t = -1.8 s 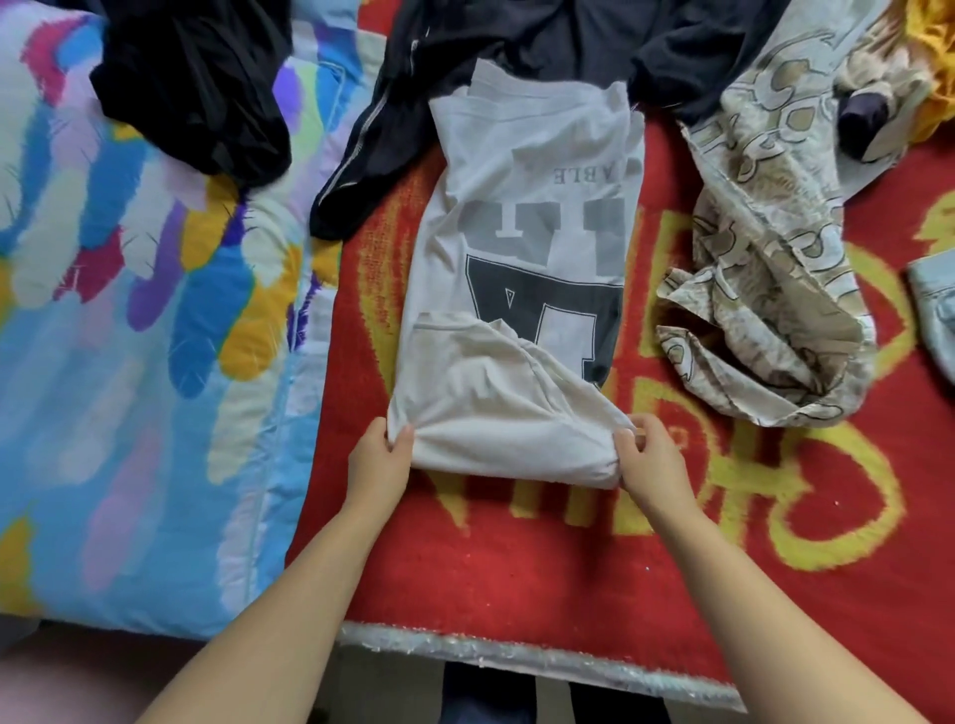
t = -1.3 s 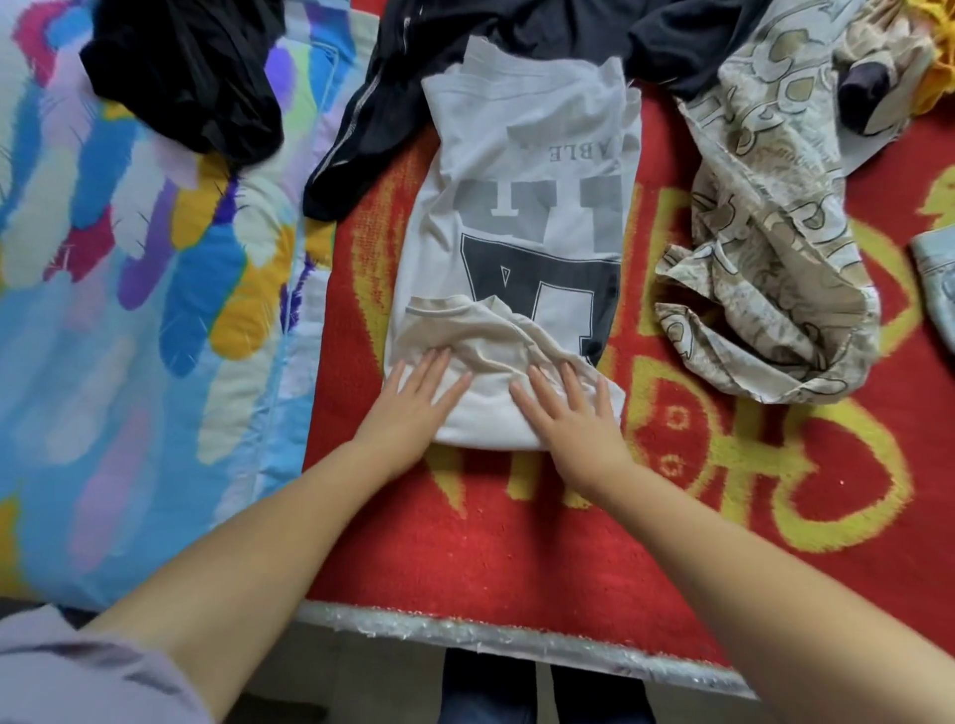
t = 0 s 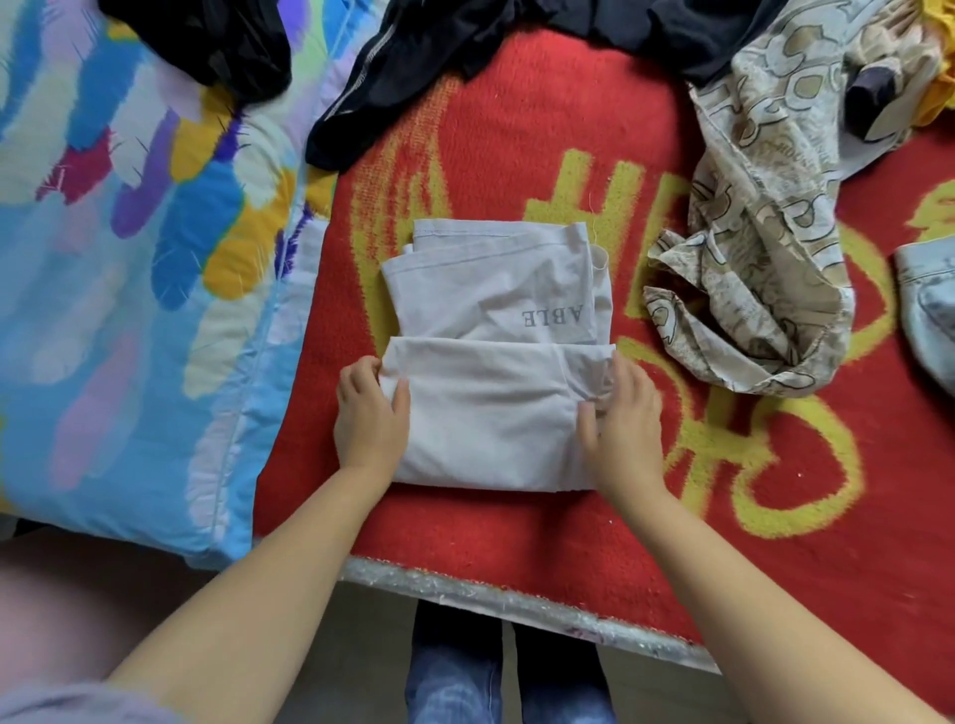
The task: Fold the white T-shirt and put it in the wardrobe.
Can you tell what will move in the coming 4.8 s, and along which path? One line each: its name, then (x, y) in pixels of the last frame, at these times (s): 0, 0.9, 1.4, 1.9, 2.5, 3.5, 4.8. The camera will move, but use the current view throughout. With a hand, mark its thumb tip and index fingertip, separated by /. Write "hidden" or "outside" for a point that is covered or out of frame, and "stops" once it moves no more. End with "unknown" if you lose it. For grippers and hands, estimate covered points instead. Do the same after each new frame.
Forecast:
white printed T-shirt: (500, 366) (495, 341) (491, 345) (492, 335) (453, 212) hidden outside
left hand: (401, 384)/(375, 368) (410, 293)/(398, 279) (369, 296)/(370, 318) (443, 411)/(465, 359) (309, 269)/(393, 146) unknown
right hand: (578, 407)/(609, 353) (556, 280)/(564, 261) (580, 270)/(598, 276) (548, 409)/(514, 348) (580, 222)/(489, 117) unknown

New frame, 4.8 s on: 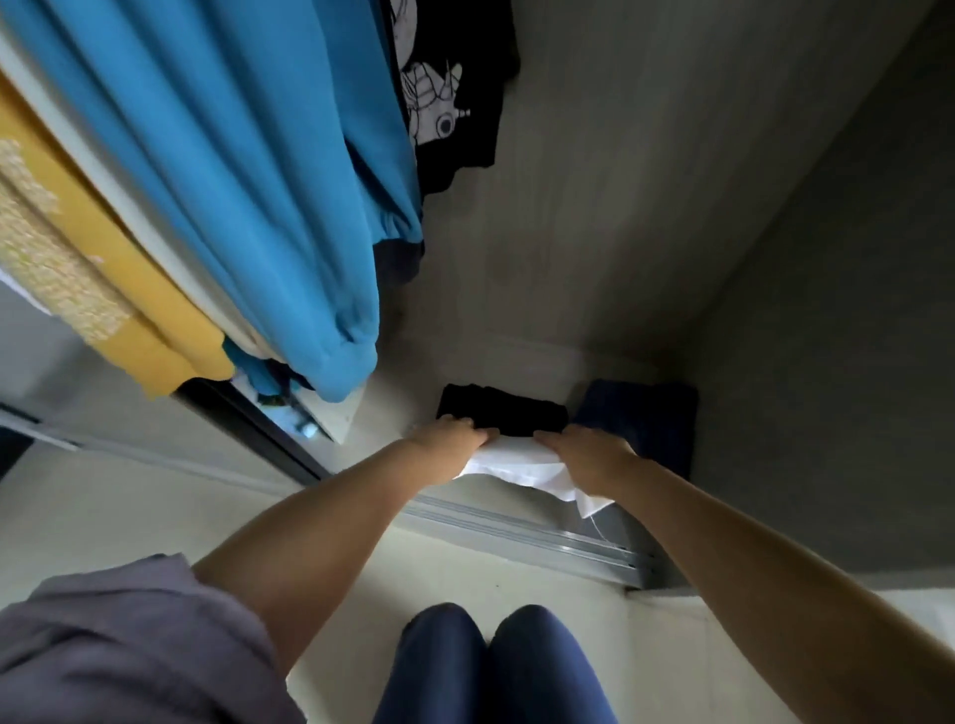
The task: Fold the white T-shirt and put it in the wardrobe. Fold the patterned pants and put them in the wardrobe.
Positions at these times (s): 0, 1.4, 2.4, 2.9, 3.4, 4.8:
white printed T-shirt: (519, 461) (502, 438) (502, 438) hidden hidden hidden
left hand: (463, 451)/(495, 425) (526, 372)/(535, 337) outside unknown
right hand: (569, 472)/(531, 428) (556, 353)/(567, 363) outside unknown

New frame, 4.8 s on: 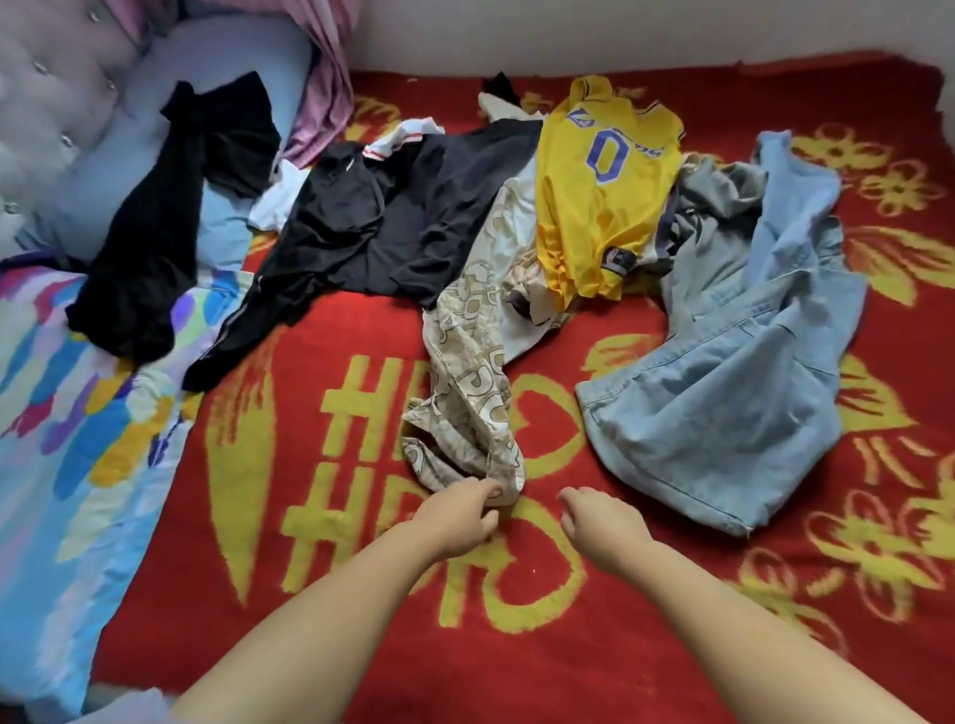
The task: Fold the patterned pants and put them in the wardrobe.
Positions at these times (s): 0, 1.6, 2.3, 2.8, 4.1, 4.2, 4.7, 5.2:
beige letter-patterned garment: (470, 366) (479, 450) (395, 414) (375, 296) (474, 409) (482, 395) (419, 348) (435, 324)
left hand: (501, 507)/(502, 477) (374, 355)/(397, 355) (20, 134)/(119, 300) unknown
right hand: (561, 501)/(560, 492) outside (282, 245)/(246, 89) (339, 425)/(403, 411) (307, 82)/(291, 31) (433, 127)/(434, 121) unknown

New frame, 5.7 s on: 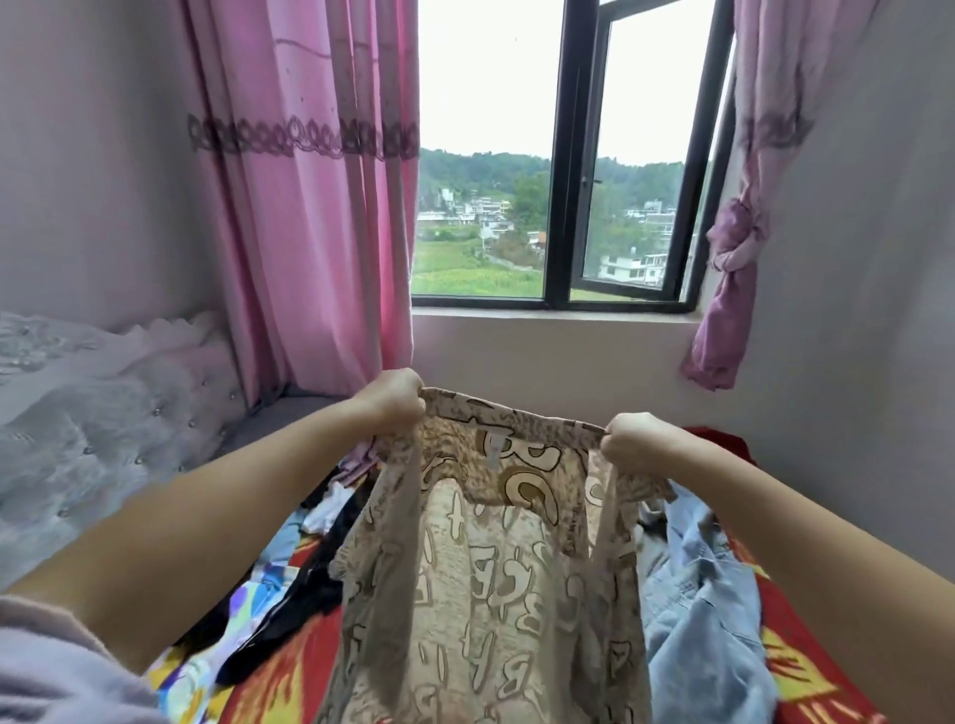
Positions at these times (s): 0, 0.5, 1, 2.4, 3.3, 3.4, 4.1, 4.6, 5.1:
beige letter-patterned garment: (500, 567) (493, 546) (487, 519) (478, 531) (451, 497) (447, 499) (468, 503) (458, 369) (394, 634)
left hand: (408, 401)/(413, 415) (417, 414)/(424, 421) (432, 353)/(435, 363) (489, 368)/(499, 369) (461, 314)/(463, 315) (442, 318)/(451, 315) (352, 370)/(372, 367) (327, 257)/(338, 251) (246, 707)/(248, 697)
right hand: (614, 443)/(617, 458) (567, 426)/(577, 434) (571, 363)/(565, 366) (544, 499)/(544, 505) (489, 498)/(498, 522) (526, 490)/(528, 511) (604, 487)/(620, 497) (606, 333)/(604, 339) (526, 676)/(505, 667)

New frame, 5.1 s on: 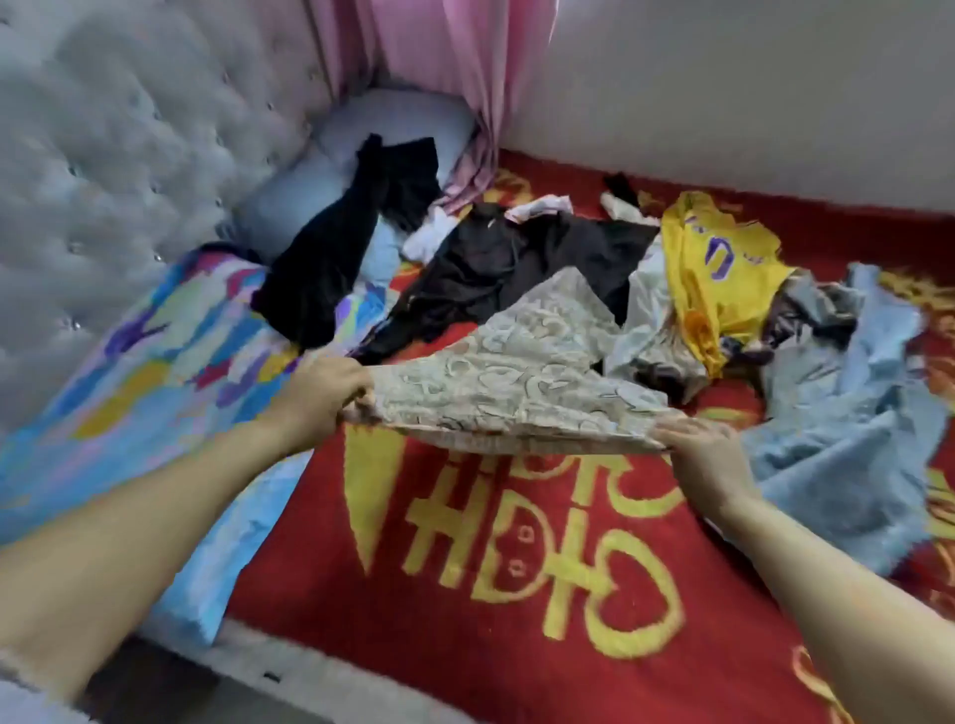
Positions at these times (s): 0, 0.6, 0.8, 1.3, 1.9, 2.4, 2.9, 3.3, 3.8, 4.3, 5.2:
beige letter-patterned garment: (522, 381) (492, 453) (490, 453) (482, 429) (480, 427) (493, 416) (512, 407) (513, 399) (500, 472) (509, 467) (508, 461)
left hand: (357, 415)/(358, 406) (391, 623)/(420, 561) (513, 599)/(534, 549) (477, 553)/(490, 531) (371, 493)/(352, 465) (392, 461)/(393, 447) (441, 471)/(458, 432) (434, 466)/(468, 451) (457, 431)/(458, 447) (464, 423)/(468, 434) (429, 512)/(477, 479)
right hand: (674, 459)/(647, 443) (601, 546)/(582, 521) (559, 511)/(568, 475) (538, 454)/(535, 451) (485, 578)/(446, 535) (512, 551)/(478, 515) (514, 494)/(543, 463) (527, 515)/(494, 470) (556, 485)/(567, 485) (586, 473)/(581, 479) (523, 539)/(500, 500)

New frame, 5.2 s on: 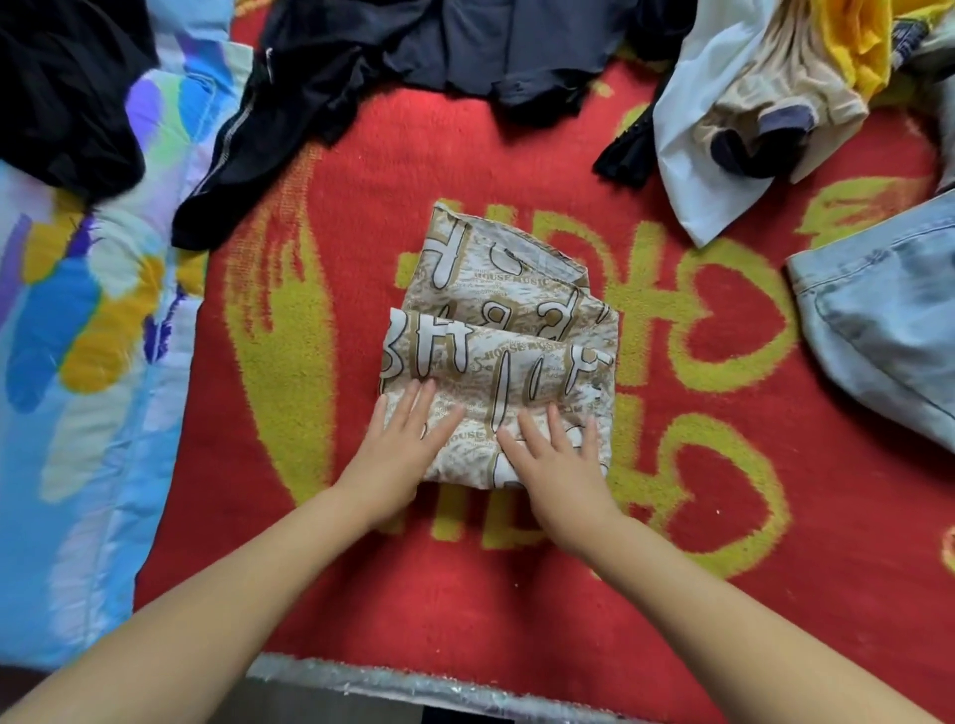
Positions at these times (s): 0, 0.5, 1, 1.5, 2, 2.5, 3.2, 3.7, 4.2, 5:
beige letter-patterned garment: (503, 358) (493, 425) (490, 419) (454, 383) outside hidden hidden outside outside outside
left hand: (398, 455)/(460, 395) (412, 372)/(398, 373) (486, 515)/(454, 414) (385, 438)/(402, 351) outside unknown
right hand: (544, 472)/(500, 419) (563, 330)/(558, 323) (521, 497)/(501, 414) (542, 407)/(456, 341) unknown

